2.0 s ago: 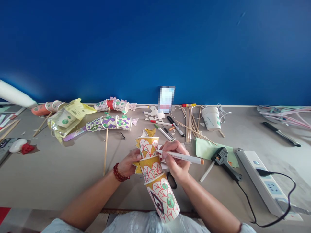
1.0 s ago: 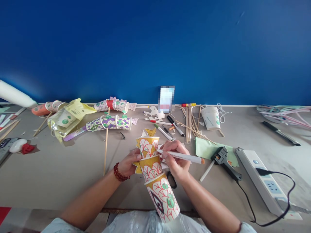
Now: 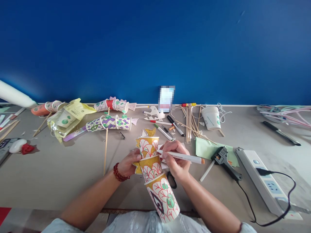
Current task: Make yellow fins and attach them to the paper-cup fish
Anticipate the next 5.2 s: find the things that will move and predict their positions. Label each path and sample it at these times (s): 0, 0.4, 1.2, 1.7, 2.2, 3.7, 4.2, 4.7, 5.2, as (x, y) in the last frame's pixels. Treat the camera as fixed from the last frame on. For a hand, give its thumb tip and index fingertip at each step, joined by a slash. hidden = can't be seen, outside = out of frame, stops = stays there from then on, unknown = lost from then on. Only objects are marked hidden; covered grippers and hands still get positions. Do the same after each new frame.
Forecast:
paper-cup fish with red scales and yellow fins: (155, 175) (155, 175) (156, 176) (156, 176) (155, 176) (155, 176) (153, 175) (153, 173) (152, 169)
right hand: (164, 152)/(166, 155) (164, 153)/(165, 156) (162, 152)/(164, 155) (161, 153)/(163, 154) (161, 156)/(161, 158) (164, 151)/(165, 154) (168, 149)/(168, 153) (166, 148)/(167, 151) (170, 140)/(166, 138)

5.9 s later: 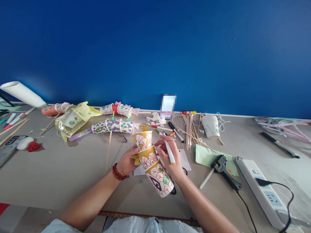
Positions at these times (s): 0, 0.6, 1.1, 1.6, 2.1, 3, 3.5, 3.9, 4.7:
paper-cup fish with red scales and yellow fins: (151, 164) (149, 160) (150, 159) (152, 157) (151, 159) (144, 160) (147, 158) (149, 157) (152, 155)
white marker with orange end: (170, 152) (164, 149) (164, 149) (167, 148) (165, 150) (167, 156) (167, 152) (166, 148) (166, 149)
left hand: (140, 149)/(146, 143) (140, 148)/(144, 142) (139, 148)/(143, 143) (143, 153)/(145, 138) (145, 152)/(146, 138) (139, 145)/(151, 147) (141, 145)/(148, 141) (143, 149)/(143, 136) (144, 152)/(139, 136)
right hand: (158, 147)/(160, 138) (151, 154)/(156, 137) (151, 154)/(156, 137) (153, 152)/(161, 134) (151, 153)/(159, 135) (152, 156)/(160, 138) (154, 151)/(160, 136) stops

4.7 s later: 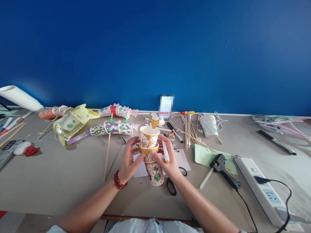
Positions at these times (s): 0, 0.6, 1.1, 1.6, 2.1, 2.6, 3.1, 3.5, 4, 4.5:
paper-cup fish with red scales and yellow fins: (151, 157) (151, 156) (150, 158) (149, 161) (146, 163) (143, 167) (142, 169) stops
white marker with orange end: (165, 150) (166, 149) (164, 152) (164, 153) (163, 157) (172, 164) (172, 164) (170, 165) (167, 167) (166, 166)
left hand: (143, 153)/(138, 138) (143, 153)/(139, 138) (145, 154)/(142, 139) (142, 152)/(144, 142) (139, 149)/(145, 142) (140, 150)/(148, 148) (144, 152)/(149, 148) (142, 149)/(151, 149) stops
right hand: (153, 151)/(158, 136) (154, 149)/(159, 136) (150, 154)/(158, 137) (149, 155)/(159, 137) (148, 157)/(157, 140) (164, 157)/(157, 145) (161, 159)/(159, 157) (160, 162)/(157, 160) (157, 163)/(154, 163) (156, 162)/(153, 162)

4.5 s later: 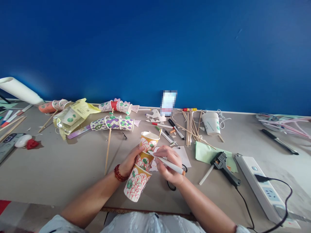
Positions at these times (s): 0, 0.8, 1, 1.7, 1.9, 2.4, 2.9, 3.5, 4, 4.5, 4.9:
white marker with orange end: (167, 162) (171, 162) (169, 162) (169, 162) (169, 162) (169, 162) (167, 162) (170, 160) (170, 161) (171, 160) (173, 159)
right hand: (158, 158)/(154, 158) (160, 156)/(157, 156) (159, 157)/(157, 156) (159, 157)/(156, 156) (159, 158)/(156, 157) (158, 157)/(156, 156) (158, 158)/(154, 158) (160, 157)/(157, 156) (160, 156)/(157, 156) (162, 155)/(159, 155) (162, 155)/(160, 155)

